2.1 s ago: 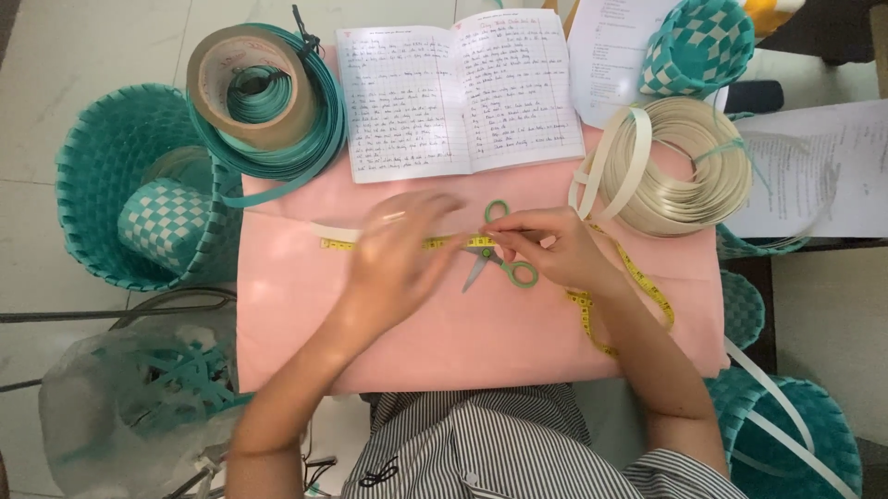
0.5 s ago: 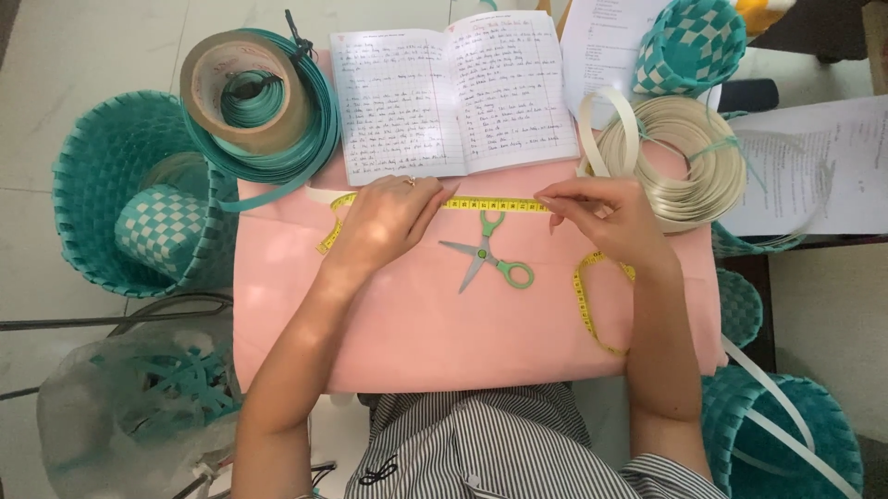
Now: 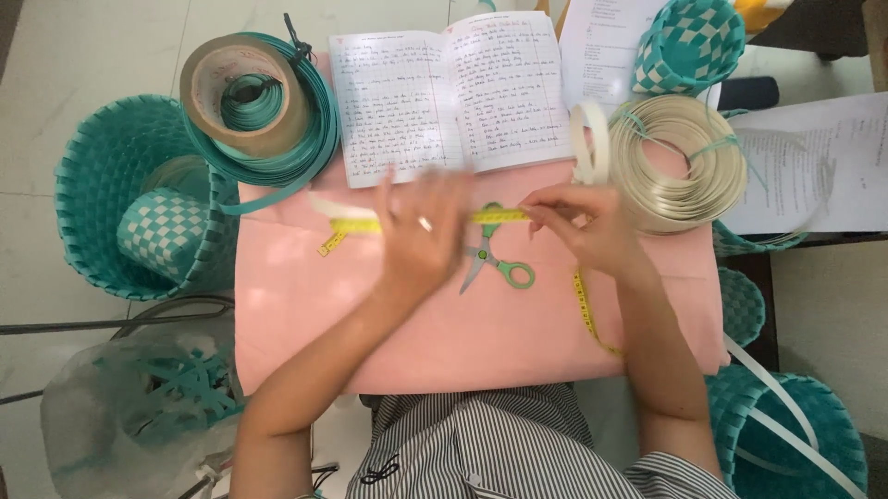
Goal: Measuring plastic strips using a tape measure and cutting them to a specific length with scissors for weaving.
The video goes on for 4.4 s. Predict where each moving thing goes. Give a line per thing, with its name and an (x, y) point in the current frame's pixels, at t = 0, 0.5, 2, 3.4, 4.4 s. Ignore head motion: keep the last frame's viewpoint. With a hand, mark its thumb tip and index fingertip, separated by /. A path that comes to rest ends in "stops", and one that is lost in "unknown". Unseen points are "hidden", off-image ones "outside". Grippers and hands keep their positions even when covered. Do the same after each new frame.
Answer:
yellow tape measure: (524, 215) (520, 238) (446, 260) (446, 263) (413, 274)
cream plastic strip: (472, 215) (388, 237) (300, 288) (308, 275) (272, 290)
left hand: (462, 200)/(470, 167) (493, 222)/(472, 235) (288, 276)/(294, 297) (452, 257)/(436, 267) (354, 275)/(351, 289)
right hand: (531, 212)/(523, 206) (501, 233)/(496, 233) (493, 252)/(478, 250) (463, 266)/(453, 257) (471, 258)/(459, 258)

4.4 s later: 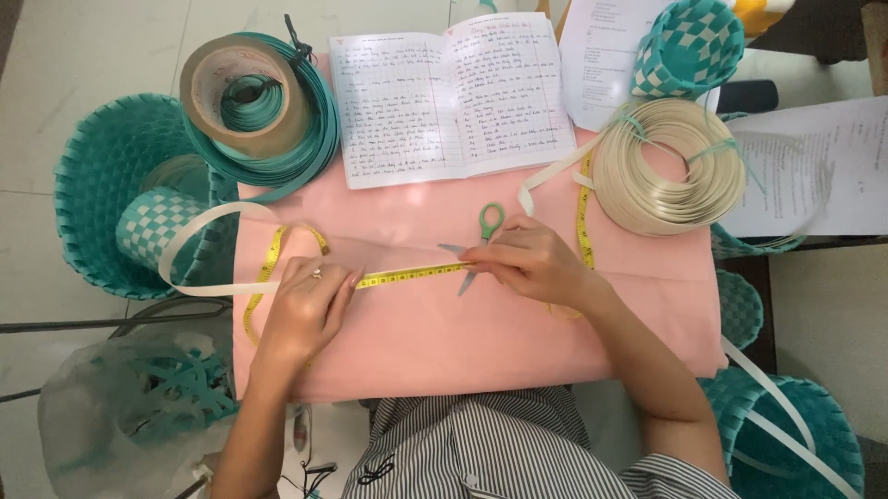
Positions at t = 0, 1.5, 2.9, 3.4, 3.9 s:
yellow tape measure: (416, 273) (420, 293) (436, 303) (443, 291) (442, 290)
cream plastic strip: (275, 287) (302, 296) (318, 304) stops
left hand: (357, 273)/(353, 287) (390, 287)/(386, 299) (427, 292)/(423, 313) (421, 288)/(422, 297) (425, 282)/(418, 305)
right hand: (475, 257)/(463, 257) (440, 304)/(429, 276) (452, 294)/(448, 296) (463, 369)/(450, 347) (508, 274)/(489, 244)

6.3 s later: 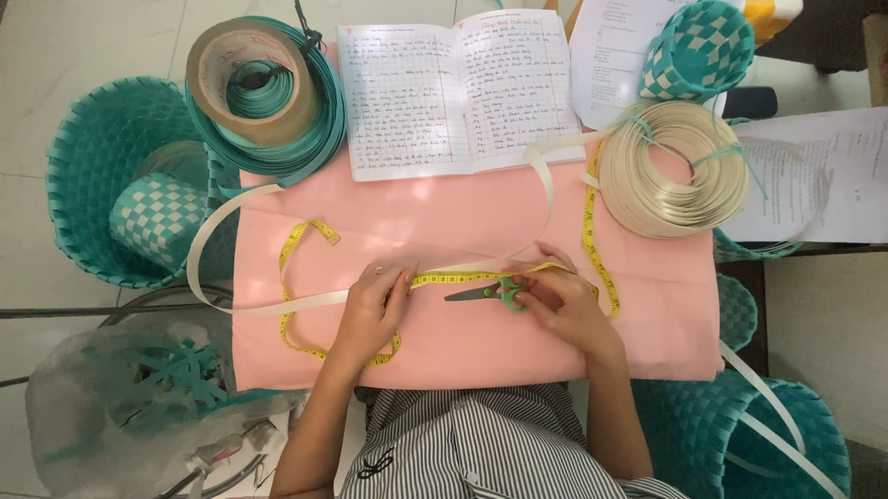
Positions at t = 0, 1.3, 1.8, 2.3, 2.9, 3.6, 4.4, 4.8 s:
yellow tape measure: (433, 279) (438, 282) (441, 285) (447, 288) (451, 287) (452, 285) (442, 286) (435, 301)
green-handled scissors: (499, 290) (461, 337) (460, 334) (460, 334) (461, 334) (461, 334) (464, 342) (465, 341)
left hand: (409, 269)/(412, 291) (418, 272)/(421, 302) (423, 274)/(424, 306) (429, 278)/(429, 303) (432, 278)/(432, 304) (436, 276)/(431, 306) (416, 275)/(425, 287) (409, 282)/(439, 279)
right hand: (512, 297)/(515, 276) (452, 372)/(452, 335) (448, 368)/(452, 329) (448, 368)/(452, 331) (447, 368)/(449, 334) stops

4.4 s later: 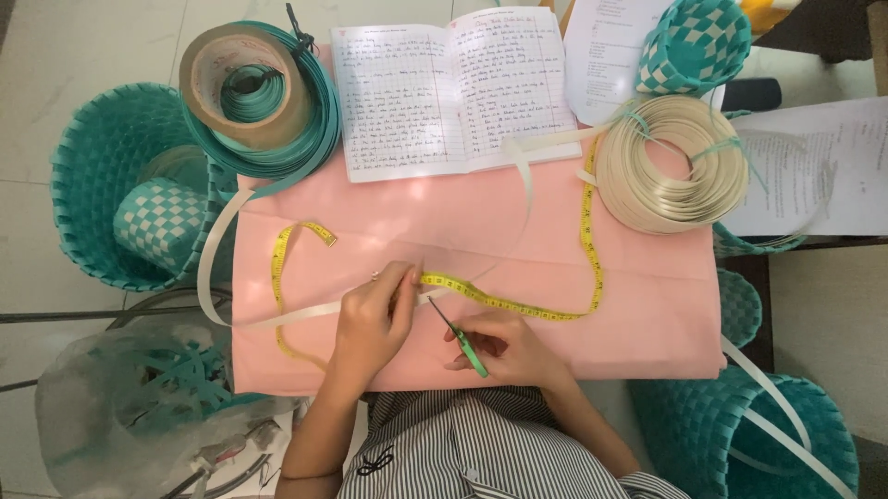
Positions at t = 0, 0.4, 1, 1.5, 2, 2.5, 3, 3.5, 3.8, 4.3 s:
left hand: (410, 270)/(419, 282) (402, 277)/(432, 273) (398, 287)/(425, 286) (403, 299)/(414, 298) (416, 297)/(426, 296) (420, 297)/(431, 294) (410, 297)/(424, 294) (411, 294)/(424, 293) (412, 294)/(426, 291) (409, 293)/(432, 261)

